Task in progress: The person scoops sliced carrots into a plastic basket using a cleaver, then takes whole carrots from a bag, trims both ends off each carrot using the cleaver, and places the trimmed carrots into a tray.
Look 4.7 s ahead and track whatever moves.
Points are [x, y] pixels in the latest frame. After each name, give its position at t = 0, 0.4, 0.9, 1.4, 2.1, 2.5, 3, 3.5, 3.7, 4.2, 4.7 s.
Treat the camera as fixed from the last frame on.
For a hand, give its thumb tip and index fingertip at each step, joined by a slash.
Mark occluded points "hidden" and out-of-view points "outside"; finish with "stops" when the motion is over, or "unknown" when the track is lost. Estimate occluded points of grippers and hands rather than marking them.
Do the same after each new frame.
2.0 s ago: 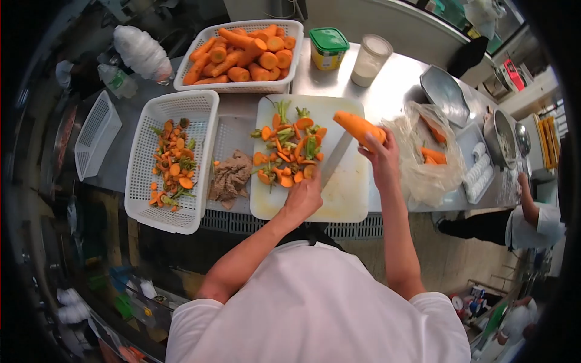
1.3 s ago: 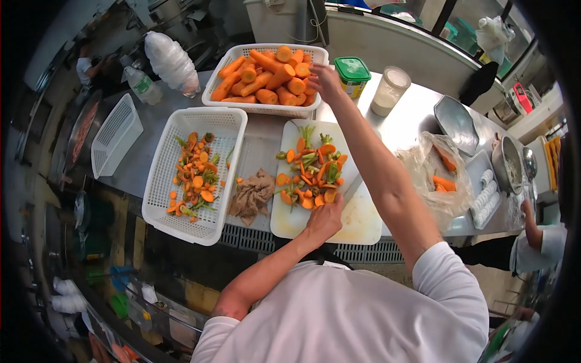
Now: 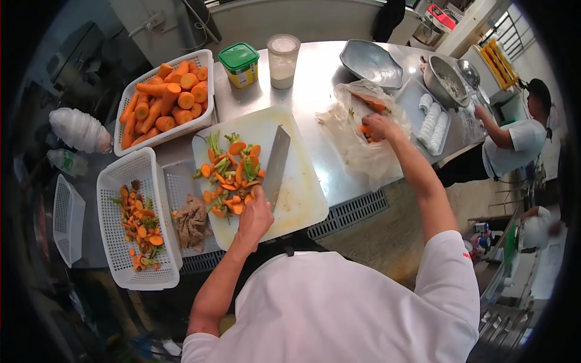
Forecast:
steel cleaver with wooden handle: [275, 170] [270, 172] [271, 172] [265, 177] [274, 169] [283, 169] [267, 177] [269, 161] [278, 164] [266, 175] [270, 153]
tapered orange carrot: [369, 130] [365, 96] [318, 96] [322, 77] [301, 192] [300, 192] [292, 183] [296, 190] [298, 190] [232, 137] [148, 105]
left hand: [268, 204]/[258, 192] [266, 204]/[256, 193] [268, 205]/[255, 191] [265, 208]/[253, 199] [261, 210]/[255, 197] [268, 218]/[266, 203] [261, 207]/[255, 194] [260, 203]/[253, 189] [266, 199]/[260, 183] [265, 202]/[257, 188] [264, 207]/[259, 186]
right hand: [370, 135]/[368, 127] [386, 95]/[387, 90] [324, 92]/[320, 87] [324, 73]/[326, 69] [313, 202]/[312, 186] [314, 203]/[312, 187] [293, 195]/[295, 173] [309, 204]/[309, 187] [310, 202]/[310, 184] [253, 128]/[252, 125] [169, 94]/[167, 98]

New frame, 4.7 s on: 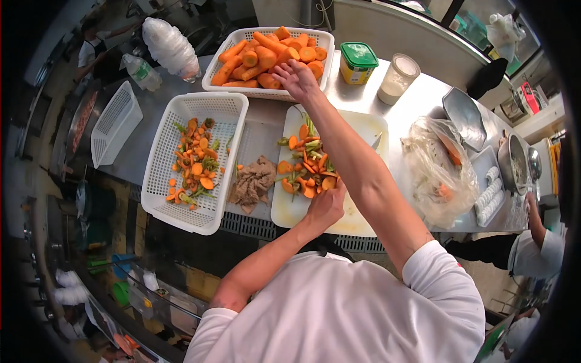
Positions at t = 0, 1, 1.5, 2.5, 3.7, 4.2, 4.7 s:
steel cleaver with wooden handle: [365, 156] [362, 170] [355, 170] [369, 167] [361, 173] [350, 179] [360, 169]
stout orange carrot: [445, 191] [447, 186] [433, 182] [368, 193] [400, 160] [259, 56] [213, 49]
right hand: [293, 57]/[285, 59] [443, 188]/[444, 181] [425, 169]/[427, 156] [365, 203]/[371, 188] [399, 168]/[401, 160] [265, 48]/[268, 48] [345, 89]/[338, 83]

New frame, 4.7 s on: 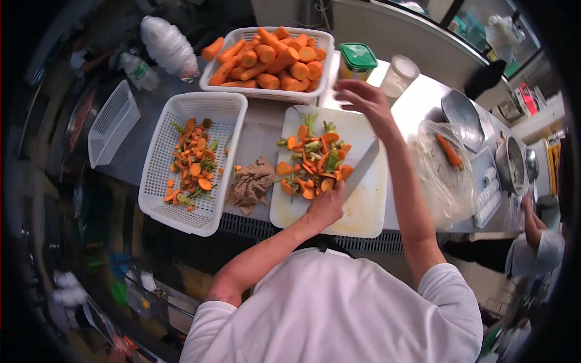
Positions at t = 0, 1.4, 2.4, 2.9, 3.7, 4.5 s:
steel cleaver with wooden handle: [360, 171] [221, 160] [198, 156] [302, 167] [344, 182] [344, 178]
stout orange carrot: [212, 49] [198, 66] [226, 53] hidden hidden hidden
long orange carrot: [448, 151] [448, 151] [448, 151] [449, 149] [446, 153] [446, 173]
left hand: [340, 200]/[337, 186] [206, 195]/[207, 187] [192, 190]/[193, 181] [287, 206]/[285, 189] [332, 209]/[333, 195] [326, 203]/[327, 191]
right hand: [346, 91]/[339, 84] [204, 65]/[201, 63] [230, 66]/[232, 48] [447, 153]/[445, 150] [452, 167]/[449, 151] [449, 177]/[452, 176]

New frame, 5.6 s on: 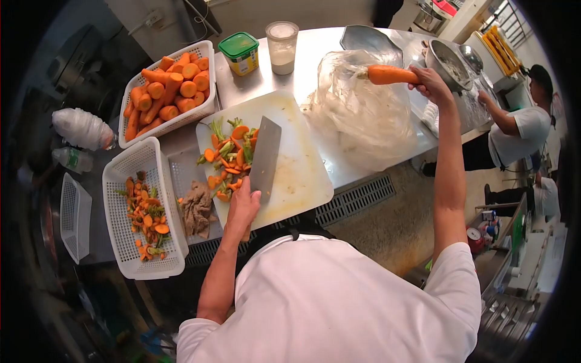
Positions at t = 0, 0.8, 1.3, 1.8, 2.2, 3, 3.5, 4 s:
steel cleaver with wooden handle: [264, 162] [250, 151] [275, 158] [280, 149] [268, 163] [281, 155] [194, 192] [187, 210]
long orange carrot: [393, 75] [297, 172] [292, 177] [298, 180] [298, 164] [310, 168] [221, 72] [194, 52]
left hand: [258, 192]/[253, 182] [247, 191]/[240, 182] [264, 199]/[258, 186] [272, 185]/[264, 175] [261, 194]/[254, 186] [271, 185]/[265, 179] [209, 227]/[205, 221] [205, 247]/[202, 244]
right hand: [410, 65]/[405, 77] [314, 173]/[311, 163] [316, 184]/[311, 173] [309, 186]/[301, 170] [301, 175]/[302, 152] [319, 179]/[317, 162] [217, 72]/[228, 66] [208, 95]/[207, 85]

